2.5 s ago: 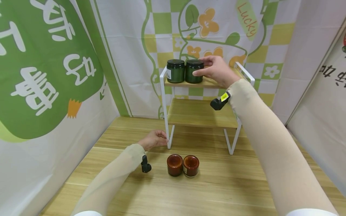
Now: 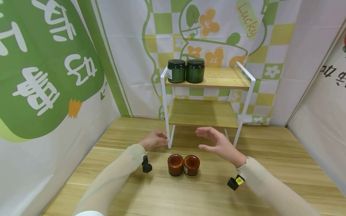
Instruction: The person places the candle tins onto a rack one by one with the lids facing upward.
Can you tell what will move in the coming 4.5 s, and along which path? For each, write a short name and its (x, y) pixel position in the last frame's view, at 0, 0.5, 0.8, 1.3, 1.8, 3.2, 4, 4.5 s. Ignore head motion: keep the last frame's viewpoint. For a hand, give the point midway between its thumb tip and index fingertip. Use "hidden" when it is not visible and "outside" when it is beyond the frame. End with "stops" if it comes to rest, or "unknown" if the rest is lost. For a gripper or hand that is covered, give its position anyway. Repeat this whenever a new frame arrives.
amber candle jar with silver lid: (192, 166) (192, 166) (192, 166) (192, 165) (191, 165) (196, 159) (203, 145) (203, 143)
right hand: (193, 137) (189, 153) (188, 158) (187, 162) (186, 163) (189, 159) (197, 143) (198, 140)

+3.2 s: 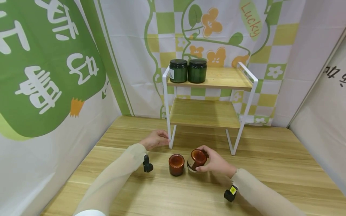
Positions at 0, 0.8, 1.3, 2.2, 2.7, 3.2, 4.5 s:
amber candle jar with silver lid: (197, 160) (204, 145) (205, 143) (205, 141) stops
right hand: (190, 159) (199, 144) (200, 141) (200, 138) stops

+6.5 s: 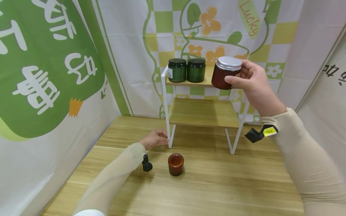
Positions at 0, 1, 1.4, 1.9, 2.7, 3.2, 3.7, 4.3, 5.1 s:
amber candle jar with silver lid: (226, 73) (220, 55) (218, 60) (216, 66) (215, 71) stops
right hand: (221, 72) (214, 53) (211, 58) (210, 64) (209, 69) (209, 69) (209, 69) (219, 53) (216, 81)

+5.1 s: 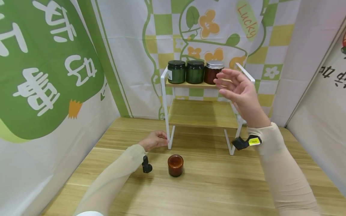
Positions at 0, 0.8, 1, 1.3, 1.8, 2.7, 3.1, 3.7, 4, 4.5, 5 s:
right hand: (215, 82) (188, 130) (184, 138) (180, 146) (177, 155) (172, 161) (172, 162) stops

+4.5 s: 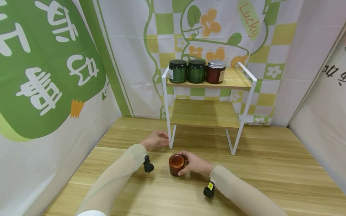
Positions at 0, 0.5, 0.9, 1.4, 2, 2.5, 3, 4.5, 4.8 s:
amber candle jar with black lid: (177, 165) (177, 165) (180, 160) (188, 149) (197, 141) (198, 141) (199, 140) stops
right hand: (171, 163) (171, 163) (174, 158) (182, 146) (190, 139) (192, 138) (192, 137) stops

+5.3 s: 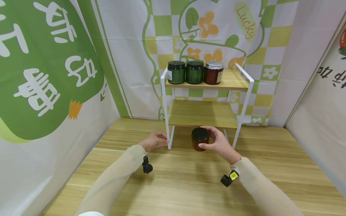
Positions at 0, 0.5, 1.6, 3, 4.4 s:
amber candle jar with black lid: (200, 139) (201, 139) (212, 124) (241, 61) (234, 69)
right hand: (194, 135) (195, 135) (207, 121) (234, 57) (227, 67)

